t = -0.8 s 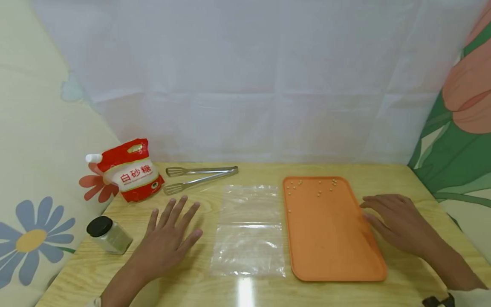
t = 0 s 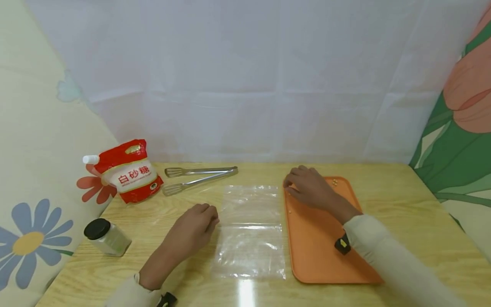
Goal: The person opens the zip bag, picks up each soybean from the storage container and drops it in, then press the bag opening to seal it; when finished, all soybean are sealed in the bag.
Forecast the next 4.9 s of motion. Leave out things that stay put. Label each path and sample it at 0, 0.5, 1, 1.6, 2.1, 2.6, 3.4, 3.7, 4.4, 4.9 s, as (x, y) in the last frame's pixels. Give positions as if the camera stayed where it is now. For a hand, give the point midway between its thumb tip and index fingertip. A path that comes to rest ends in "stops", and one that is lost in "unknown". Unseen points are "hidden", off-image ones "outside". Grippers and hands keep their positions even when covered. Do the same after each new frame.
clear plastic zip bag: (250, 232) (251, 232) (249, 233) (247, 238) stops
left hand: (201, 222) (206, 222) (206, 200) (209, 192) (211, 192) (211, 193) (221, 196) (222, 199) stops
right hand: (269, 188) (256, 185) (256, 185) (251, 188) (247, 190) (240, 192) (239, 195) (237, 196) (238, 197) (234, 199)

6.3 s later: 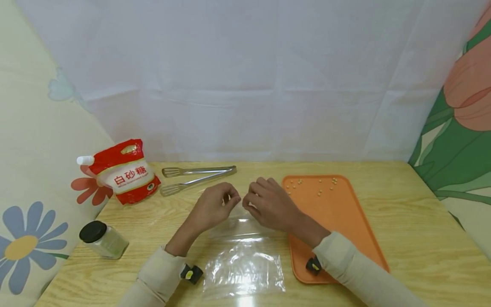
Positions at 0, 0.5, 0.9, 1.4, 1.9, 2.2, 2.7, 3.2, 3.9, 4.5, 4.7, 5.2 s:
clear plastic zip bag: (244, 242) (243, 242) (244, 244) (244, 245) (242, 248) (242, 250) (245, 250) (245, 251) (247, 253) (247, 253) (245, 253) (245, 249)
left hand: (224, 199) (222, 194) (221, 192) (219, 190) (219, 189) (218, 189) (216, 188) (221, 188) (210, 202) (212, 206) (212, 206) (210, 202)
right hand: (230, 204) (231, 212) (231, 216) (230, 221) (230, 230) (232, 235) (231, 245) (230, 235) (237, 216) (237, 216) (238, 216) (254, 197)

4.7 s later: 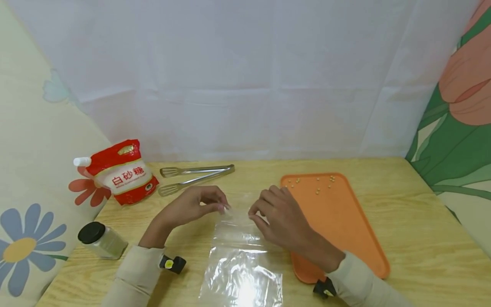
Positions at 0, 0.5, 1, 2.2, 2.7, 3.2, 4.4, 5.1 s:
soybean: (329, 186) (329, 186) (329, 186) (330, 187) (329, 187) (321, 176) (260, 192) hidden
right hand: (235, 214) (252, 195) (308, 161) (312, 185) (311, 186) (304, 175) (246, 191) (274, 185)

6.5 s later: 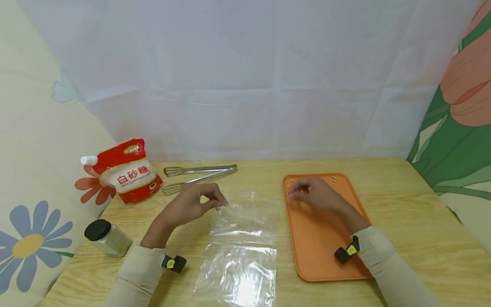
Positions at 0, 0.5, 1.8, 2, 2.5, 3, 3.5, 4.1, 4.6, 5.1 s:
soybean: (289, 195) (275, 188) hidden hidden hidden hidden hidden hidden hidden hidden
soybean: (320, 190) (320, 190) (320, 190) (320, 190) (320, 190) (320, 191) (319, 190) (294, 185) (271, 194) (267, 195)
right hand: (273, 195) (261, 186) (282, 171) (294, 168) (302, 184) (302, 187) (302, 187) (279, 184) (257, 193) (253, 193)

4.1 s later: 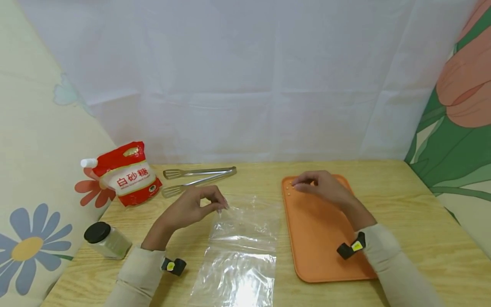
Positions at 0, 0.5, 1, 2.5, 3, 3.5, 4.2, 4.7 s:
soybean: (293, 187) (270, 196) (266, 197) hidden hidden hidden hidden hidden
soybean: (318, 194) (318, 194) (318, 194) (318, 194) (317, 194) (316, 193) (302, 183) (279, 194)
right hand: (278, 186) (256, 194) (252, 195) (301, 189) (300, 192) (300, 192) (285, 183) (264, 193)

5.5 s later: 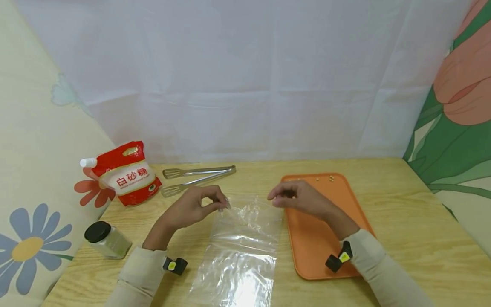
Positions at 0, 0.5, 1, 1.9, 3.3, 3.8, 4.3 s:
soybean: (332, 181) (332, 181) (332, 181) (332, 180) (323, 172) (288, 184) (270, 198)
right hand: (257, 199) (285, 174) (312, 168) (314, 178) (305, 169) (273, 183) (255, 196)

